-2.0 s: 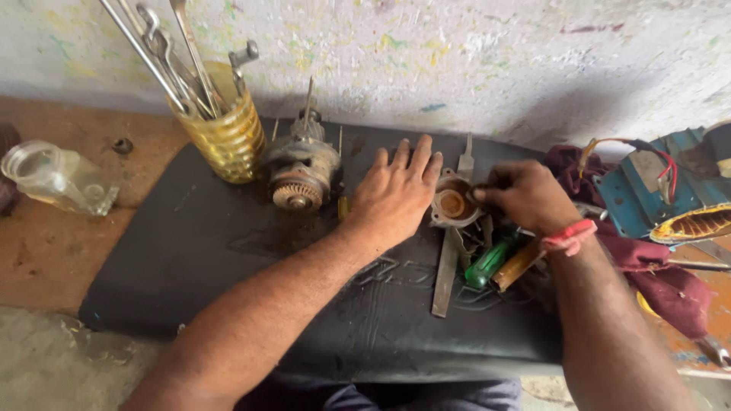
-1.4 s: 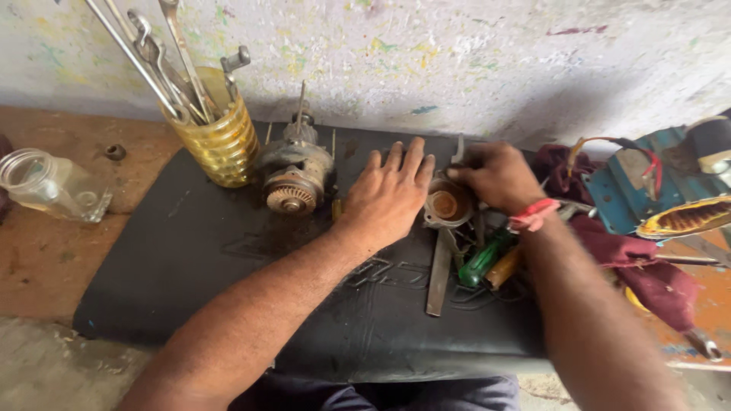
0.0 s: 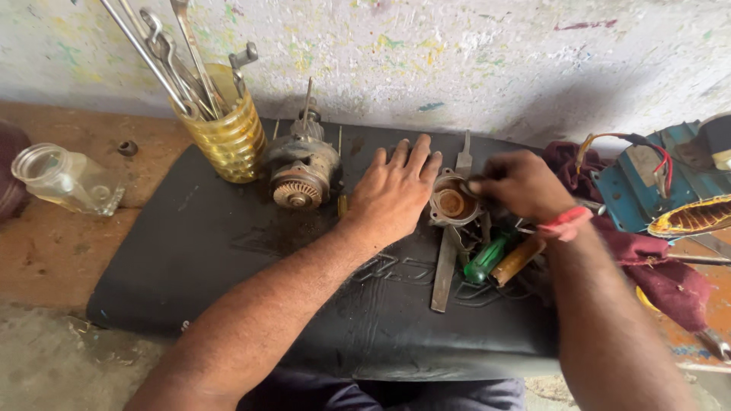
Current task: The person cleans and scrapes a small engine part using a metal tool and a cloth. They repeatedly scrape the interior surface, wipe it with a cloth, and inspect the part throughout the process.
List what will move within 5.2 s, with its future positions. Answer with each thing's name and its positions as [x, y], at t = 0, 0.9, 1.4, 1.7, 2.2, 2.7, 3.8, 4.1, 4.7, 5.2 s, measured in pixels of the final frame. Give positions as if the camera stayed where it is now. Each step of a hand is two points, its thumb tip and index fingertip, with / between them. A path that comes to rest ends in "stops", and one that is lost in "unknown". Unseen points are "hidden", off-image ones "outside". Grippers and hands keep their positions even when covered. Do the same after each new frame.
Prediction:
grey metal housing with rusty round bore: [444, 201] [445, 210] [446, 205] [447, 207] [446, 206] [448, 196] [448, 196] [461, 197] [449, 194] [438, 183]
worn brown sandpaper scrap: [474, 183] [475, 194] [464, 176] [478, 190] [466, 177] [528, 166] hidden hidden hidden hidden
left hand: [412, 192]/[429, 153] [413, 193]/[429, 147] [415, 194]/[429, 150] [413, 192]/[429, 149] [416, 194]/[430, 152] [439, 168]/[440, 123] [433, 227]/[436, 192] [473, 261]/[445, 178] [465, 258]/[455, 171] [453, 258]/[448, 186]
right hand: [472, 187]/[480, 191] [468, 193]/[480, 196] [465, 181]/[474, 182] [471, 192]/[476, 190] [469, 184]/[476, 184] [538, 154]/[541, 137] [466, 189]/[463, 172] [468, 190]/[462, 173] [474, 186]/[466, 171] [472, 184]/[464, 166]

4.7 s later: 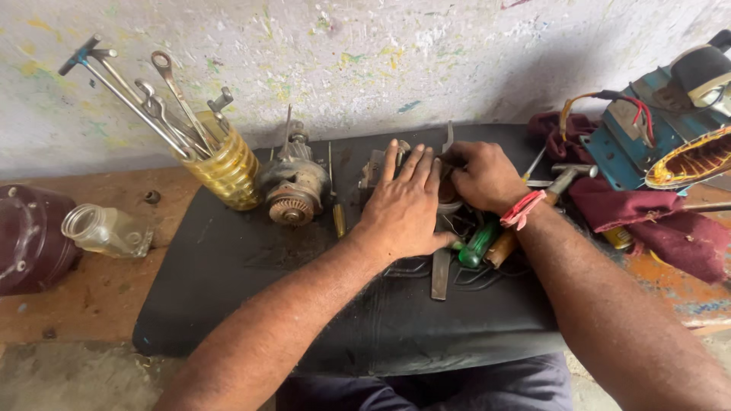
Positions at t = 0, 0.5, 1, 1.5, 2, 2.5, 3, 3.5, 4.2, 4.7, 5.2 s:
small yellow-handled screwdriver: [338, 212] [338, 212] [338, 212] [311, 216] [445, 163] [461, 169] [466, 205] [460, 210] [462, 203] stops
left hand: [455, 241]/[431, 160] [444, 243]/[427, 175] [362, 249]/[338, 224] [316, 248]/[309, 219] [435, 158]/[417, 140] [411, 136]/[410, 120] [414, 153]/[424, 148] stops
right hand: [457, 170]/[448, 157] [454, 168]/[445, 152] [453, 171]/[445, 155] [449, 147]/[444, 139] [460, 168]/[461, 158] [466, 175]/[457, 161] [465, 211]/[461, 197] [464, 215]/[459, 203] [466, 209]/[462, 196] [468, 213]/[462, 199] [470, 213]/[466, 202]

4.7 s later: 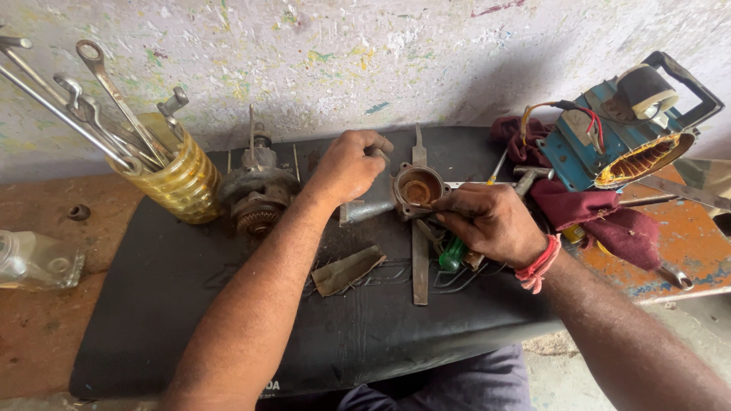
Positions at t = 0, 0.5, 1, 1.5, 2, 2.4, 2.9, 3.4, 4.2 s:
small yellow-handled screwdriver: [429, 208] [435, 209] [433, 205] [417, 200] [426, 212] [407, 196] [423, 206] [423, 195] [413, 188]
right hand: [442, 219]/[435, 206] [444, 219]/[439, 208] [432, 214]/[427, 201] [425, 210]/[427, 201] [423, 215]/[431, 212] [416, 211]/[418, 204] [427, 215]/[427, 206] [435, 213]/[433, 203] [421, 202]/[426, 195]

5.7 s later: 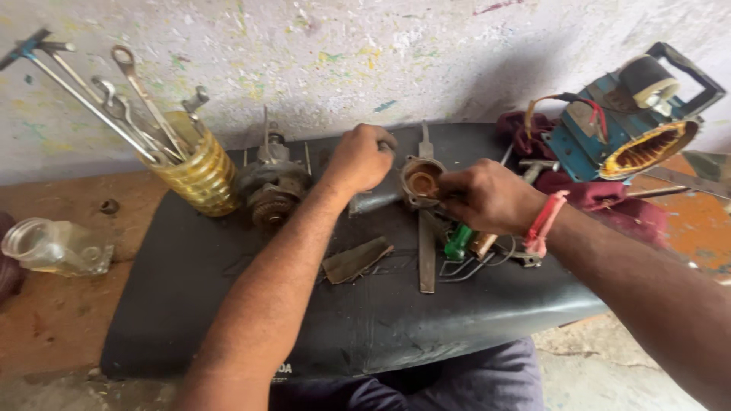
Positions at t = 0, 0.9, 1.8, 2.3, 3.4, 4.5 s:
small yellow-handled screwdriver: [437, 192] [415, 175] [409, 169] hidden [409, 170] [410, 162]
left hand: [383, 147]/[391, 143] [384, 149]/[390, 144] [387, 166]/[383, 137] stops
right hand: [439, 201]/[436, 194] [424, 189]/[424, 181] [421, 188]/[421, 181] [420, 187]/[417, 178] [417, 183]/[417, 174] [417, 178]/[417, 173]

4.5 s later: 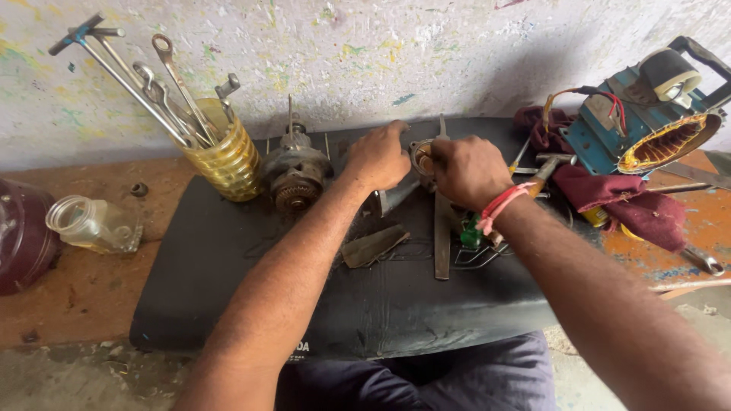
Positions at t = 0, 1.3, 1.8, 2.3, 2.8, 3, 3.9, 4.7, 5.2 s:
small yellow-handled screwdriver: [427, 154] hidden hidden hidden [456, 169] [456, 165] [456, 154] [456, 147] [456, 142]
left hand: [402, 158]/[402, 125] [401, 158]/[400, 125] [402, 157]/[402, 128] [397, 154]/[403, 132] [406, 170]/[375, 131] [397, 176]/[383, 141] [392, 180]/[386, 154] [403, 187]/[389, 145] [414, 201]/[384, 118]
right hand: [434, 170]/[434, 166] [436, 173]/[434, 167] [429, 169]/[429, 162] [512, 135]/[517, 126] [458, 171]/[464, 166] [458, 170]/[468, 168] [455, 153]/[461, 147] [466, 162]/[469, 162] [470, 142]/[474, 146]

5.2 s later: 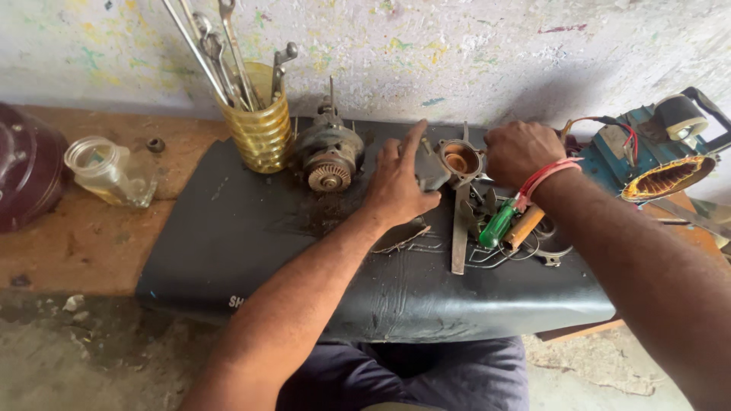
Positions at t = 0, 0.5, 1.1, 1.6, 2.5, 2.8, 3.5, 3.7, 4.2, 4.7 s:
grey metal housing with rusty round bore: [439, 164] [427, 166] [424, 169] [424, 172] [423, 175] [427, 177] [407, 171] [449, 140] [441, 140] [443, 158]
small yellow-handled screwdriver: [482, 152] [448, 164] hidden hidden hidden hidden [532, 169] [536, 164] [537, 170] [550, 174]
left hand: [437, 200]/[425, 118] [408, 188]/[448, 127] [412, 203]/[430, 133] [412, 208]/[426, 135] [413, 216]/[437, 148] [415, 216]/[438, 148] [393, 202]/[421, 137] [415, 159]/[476, 156] [411, 143]/[474, 156] [437, 184]/[430, 125]
right hand: [496, 153]/[498, 158] [456, 177]/[448, 173] [449, 178]/[446, 176] [455, 179]/[451, 176] [444, 188]/[439, 184] [443, 196]/[440, 194] [533, 179]/[537, 174] [536, 177]/[543, 172] [539, 180]/[546, 172] [550, 189]/[571, 170]

